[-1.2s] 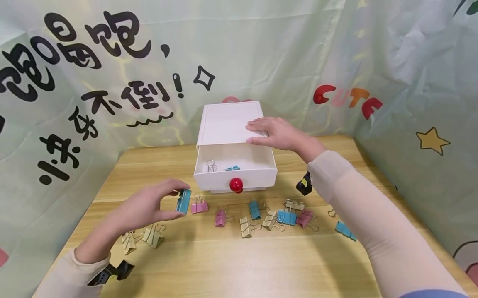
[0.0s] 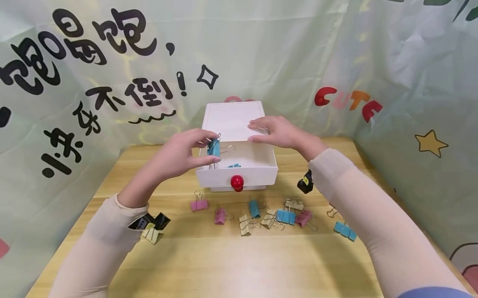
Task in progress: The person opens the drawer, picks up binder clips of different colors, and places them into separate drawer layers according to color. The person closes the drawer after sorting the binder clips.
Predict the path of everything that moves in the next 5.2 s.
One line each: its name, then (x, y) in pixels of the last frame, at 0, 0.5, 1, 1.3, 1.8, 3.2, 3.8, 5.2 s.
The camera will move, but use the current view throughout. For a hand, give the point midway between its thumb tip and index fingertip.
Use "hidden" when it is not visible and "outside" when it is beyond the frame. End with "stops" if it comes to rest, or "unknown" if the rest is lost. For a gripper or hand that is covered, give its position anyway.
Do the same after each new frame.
blue binder clip: (214, 150) (224, 151) (229, 157) (232, 160) stops
left hand: (222, 150) (232, 153) (237, 159) (239, 162) (218, 157) (164, 174) (138, 190) (116, 223)

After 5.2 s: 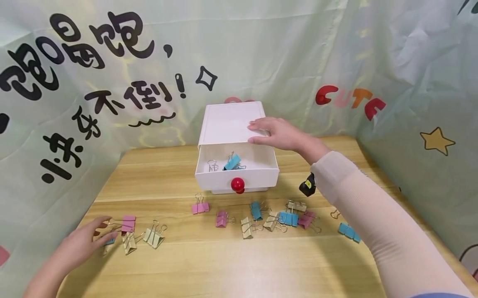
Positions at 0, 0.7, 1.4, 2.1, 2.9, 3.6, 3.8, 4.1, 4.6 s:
blue binder clip: (109, 240) (107, 238) (110, 233) (105, 220) (123, 196) (150, 177) (161, 172) (175, 166) (196, 156)
left hand: (116, 227) (114, 239) (117, 234) (112, 220) (129, 195) (156, 178) (166, 173) (180, 168) (203, 159)

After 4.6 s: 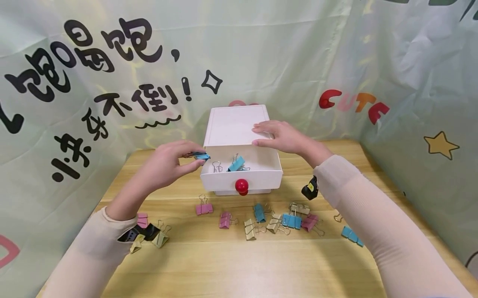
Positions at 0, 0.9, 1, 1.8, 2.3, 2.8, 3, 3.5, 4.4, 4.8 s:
blue binder clip: (202, 156) (225, 159) (228, 163) stops
left hand: (208, 159) (232, 160) (232, 160) (216, 138) (223, 133) (230, 135) stops
right hand: (257, 137) (257, 137) (257, 137) (257, 137) (257, 137) (257, 137) (257, 136) (277, 138) (293, 184) (295, 203)

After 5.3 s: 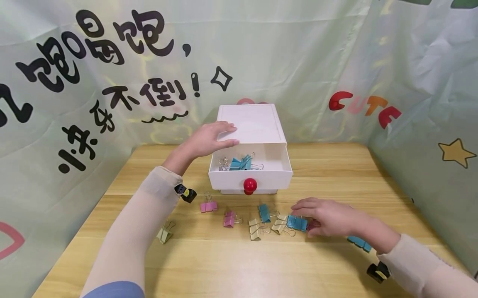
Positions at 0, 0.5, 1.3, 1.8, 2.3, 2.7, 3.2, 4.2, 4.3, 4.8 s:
blue binder clip: (297, 223) (297, 223) (300, 224) (301, 225) (306, 214) (307, 204) (311, 183) (286, 149) (282, 149) (270, 151)
right hand: (304, 226) (304, 227) (303, 223) (305, 224) (310, 216) (311, 207) (317, 186) (290, 151) (287, 150) (272, 152)

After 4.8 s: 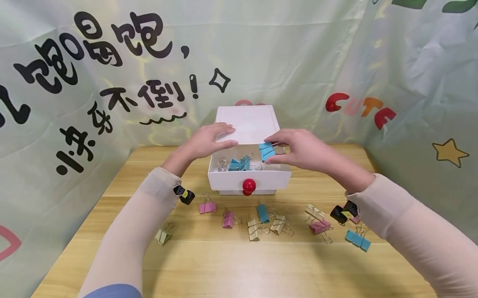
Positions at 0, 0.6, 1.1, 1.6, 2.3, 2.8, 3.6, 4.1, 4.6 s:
blue binder clip: (267, 151) (260, 165) stops
blue binder clip: (263, 214) (263, 214) (263, 214) (263, 214) (263, 214) (263, 214) (263, 214) (264, 214) (280, 209)
right hand: (270, 152) (267, 164) (279, 160) (297, 164) (307, 178) (299, 195) (276, 208) (277, 211) (293, 208)

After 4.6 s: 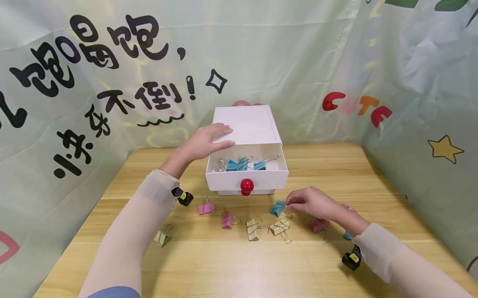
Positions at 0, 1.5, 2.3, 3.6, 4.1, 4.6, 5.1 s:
blue binder clip: (278, 208) (287, 202) (293, 200) (292, 181) (298, 168) (293, 157) (271, 154)
right hand: (292, 207) (290, 204) (297, 202) (296, 182) (303, 171) (297, 160) (276, 157)

